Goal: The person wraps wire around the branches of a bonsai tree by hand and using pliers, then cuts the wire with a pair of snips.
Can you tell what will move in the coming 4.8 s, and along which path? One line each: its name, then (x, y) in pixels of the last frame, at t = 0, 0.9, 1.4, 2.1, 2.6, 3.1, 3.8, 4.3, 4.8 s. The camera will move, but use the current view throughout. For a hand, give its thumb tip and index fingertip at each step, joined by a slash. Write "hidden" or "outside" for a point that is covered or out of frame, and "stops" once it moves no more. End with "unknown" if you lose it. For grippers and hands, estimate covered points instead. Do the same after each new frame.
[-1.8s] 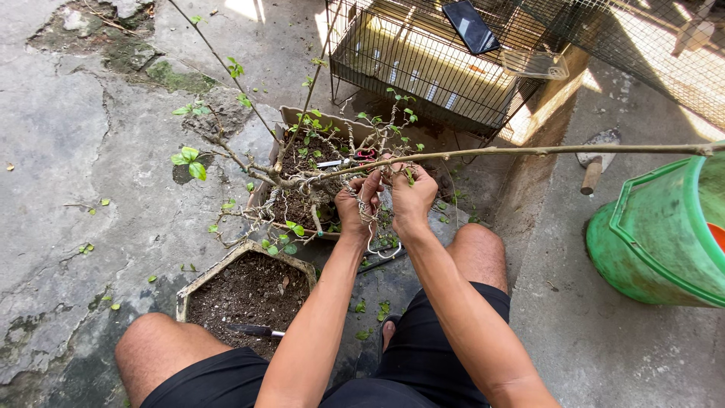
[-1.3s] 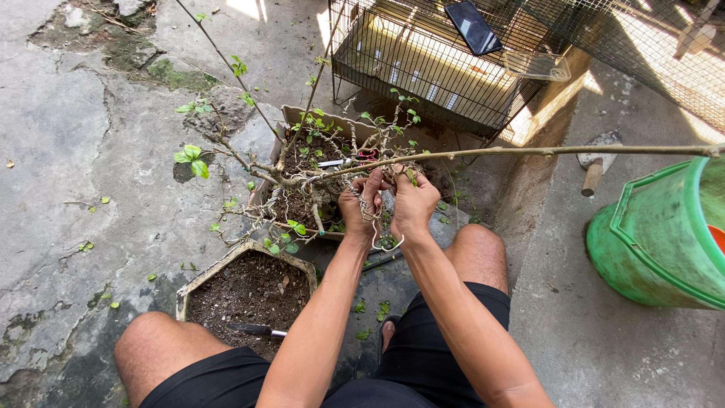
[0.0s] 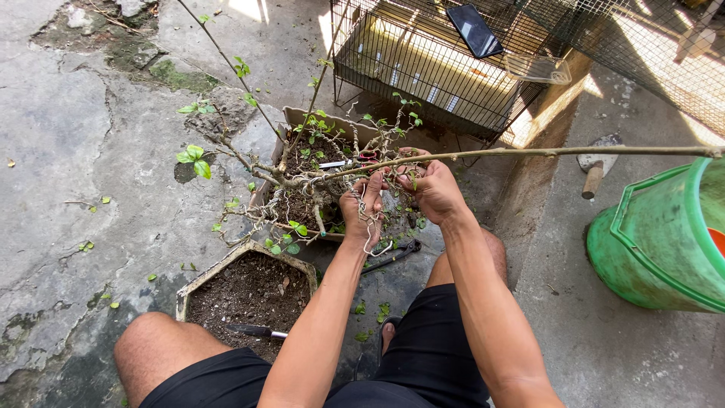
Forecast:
left hand: (376, 177)/(382, 175) (374, 178)/(379, 183) (375, 177)/(378, 183) (374, 178)/(380, 182) (376, 176)/(381, 185) (375, 178)/(377, 179) (368, 176)/(370, 186) stops
right hand: (403, 177)/(405, 151) (391, 160)/(388, 148) (400, 175)/(395, 173) (392, 173)/(389, 162) (394, 177)/(387, 160) (397, 162)/(392, 166) (397, 178)/(394, 176) (393, 179)/(391, 166) (382, 164)/(383, 163)

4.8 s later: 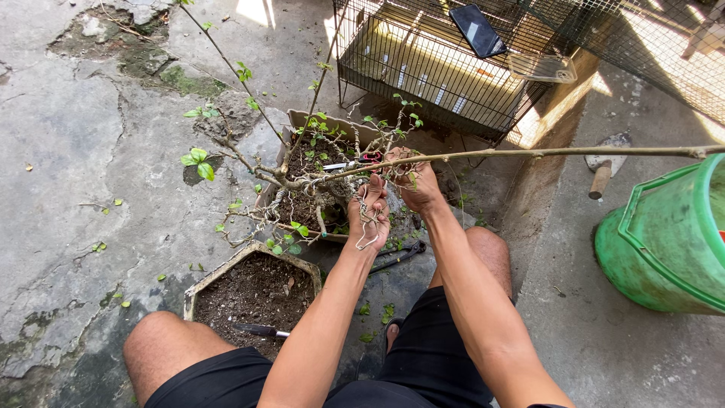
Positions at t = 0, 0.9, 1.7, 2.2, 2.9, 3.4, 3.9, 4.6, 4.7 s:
left hand: (370, 177)/(378, 186) (373, 191)/(379, 191) (379, 181)/(392, 185) (377, 183)/(391, 192) (375, 182)/(388, 189) (375, 185)/(386, 190) (375, 188)/(381, 192) (371, 188)/(376, 197) (369, 189)/(376, 199)
right hand: (388, 164)/(388, 163) (402, 156)/(392, 152) (393, 152)/(392, 151) (388, 156)/(389, 155) (385, 172)/(390, 164) (444, 188)/(444, 192) (385, 194)/(391, 181) stops

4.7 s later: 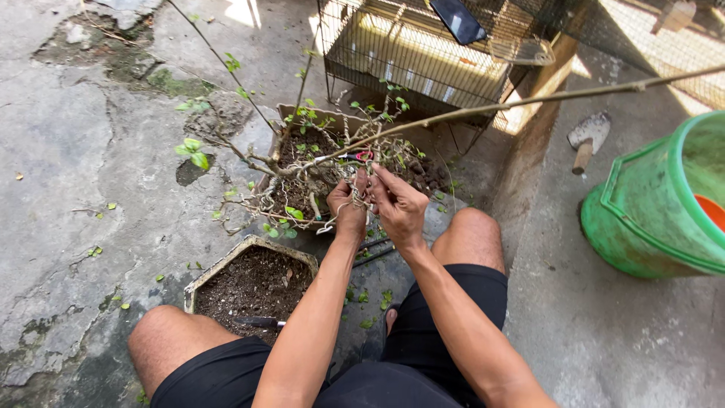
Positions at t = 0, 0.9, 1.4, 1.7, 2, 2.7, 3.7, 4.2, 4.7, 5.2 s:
piece of silver wire: (351, 202) (350, 201) (354, 199) (353, 203) (352, 204) (355, 210) (344, 224) (348, 224) (346, 221) (410, 250)
left hand: (361, 174)/(368, 183) (361, 176)/(365, 182) (363, 175)/(367, 185) (363, 178)/(362, 186) (366, 178)/(368, 184) (371, 187)/(377, 192) (371, 199)/(377, 195) (375, 203)/(380, 200) (375, 201)/(376, 199) (343, 228)/(348, 244)
right hand: (376, 178)/(379, 162) (374, 194)/(373, 183) (379, 186)/(383, 177) (377, 189)/(384, 183) (380, 187)/(383, 187) (384, 156)/(385, 148) (395, 171)/(383, 159) (393, 190)/(381, 187) (394, 202)/(380, 194) (414, 200)/(406, 195)

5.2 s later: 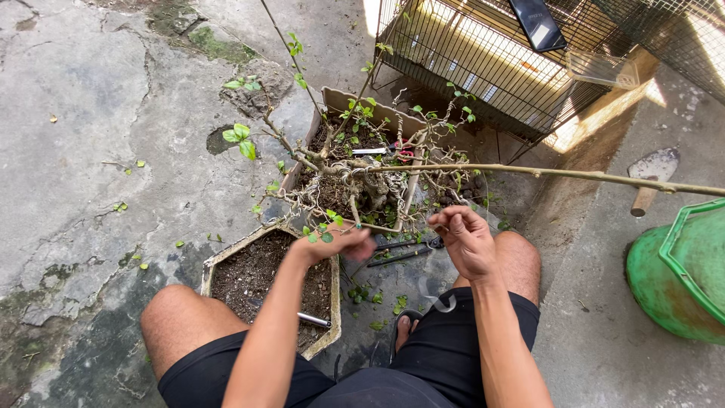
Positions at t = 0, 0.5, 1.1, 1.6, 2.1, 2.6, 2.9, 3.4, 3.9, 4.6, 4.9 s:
bonsai tree in square pot: (352, 161) (351, 162) (353, 164) (364, 176) (364, 174) (364, 177) (362, 177) (366, 175) (366, 181) stops
piece of silver wire: (439, 272) hidden hidden hidden hidden hidden hidden hidden (395, 273) stops
left hand: (367, 233)/(369, 249) (276, 180)/(284, 172) (292, 190)/(291, 201) (314, 228)/(314, 239) (312, 203)/(309, 202) (310, 209)/(306, 211) (317, 222)/(320, 229) (321, 230)/(319, 240) (377, 306)/(361, 279) (372, 285)/(351, 307) (368, 282)/(343, 304)
right hand: (452, 219)/(444, 212) (397, 215)/(397, 215) (399, 224)/(394, 225) (421, 206)/(423, 209) (416, 206)/(421, 207) (429, 208)/(426, 204) (434, 185)/(428, 187) (446, 190)/(445, 198) (423, 251)/(408, 259) (410, 260)/(402, 258) (409, 258)/(407, 255)

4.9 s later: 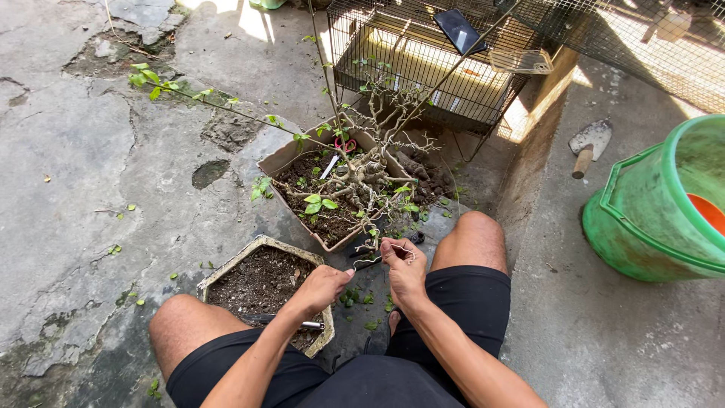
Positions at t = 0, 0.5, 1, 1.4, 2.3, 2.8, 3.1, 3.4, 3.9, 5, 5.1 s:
piece of silver wire: (374, 260) (375, 258) (374, 275) (366, 280) (360, 283) (357, 282) (373, 284) (482, 223) (460, 197) hidden hidden
left hand: (350, 270)/(330, 293) (345, 270)/(323, 298) (338, 279)/(312, 301) (345, 284)/(329, 297) (345, 297)/(341, 305) (336, 296)/(339, 302) (329, 280)/(334, 260) (310, 238)/(318, 239) (334, 245)/(317, 247) (304, 214)/(276, 203) (303, 218)/(275, 209)
right hand: (384, 243)/(382, 242) (402, 238)/(400, 238) (413, 248)/(412, 250) (392, 258)/(389, 260) (376, 274)/(388, 276) (373, 288)/(397, 277) (405, 283)/(406, 284) (481, 247)/(470, 250) (438, 206)/(438, 212) (390, 198)/(398, 212) (387, 202)/(391, 210)

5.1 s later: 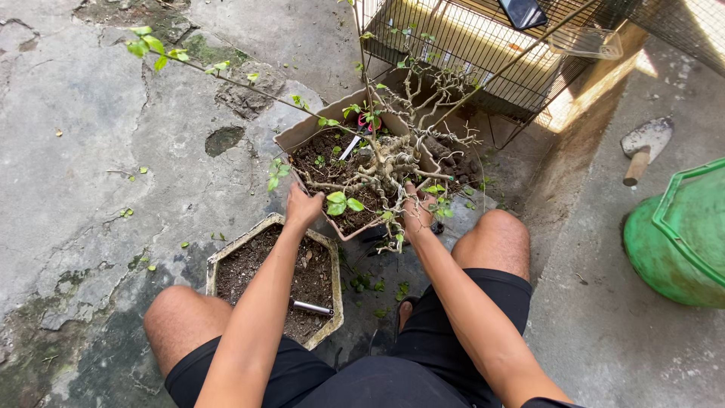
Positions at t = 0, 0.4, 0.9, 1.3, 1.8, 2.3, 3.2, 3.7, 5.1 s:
piece of silver wire: hidden (469, 181) (549, 207) (480, 228) (363, 263) (379, 267) (348, 248) (350, 247) (353, 238)
left hand: (319, 193)/(290, 181) (321, 201)/(303, 198) (331, 269)/(331, 289) (391, 275)/(394, 250) (359, 264)/(342, 279) (379, 269)/(346, 286) (348, 252)/(348, 252) (362, 248)/(367, 271) (357, 241)/(356, 240)
right hand: (409, 184)/(412, 192) (407, 179)/(428, 185) (527, 219)/(518, 206) (372, 278)/(357, 276) (390, 271)/(390, 241) (421, 262)/(419, 251) (405, 239)/(392, 229) (385, 256)/(378, 215) (408, 227)/(404, 223)

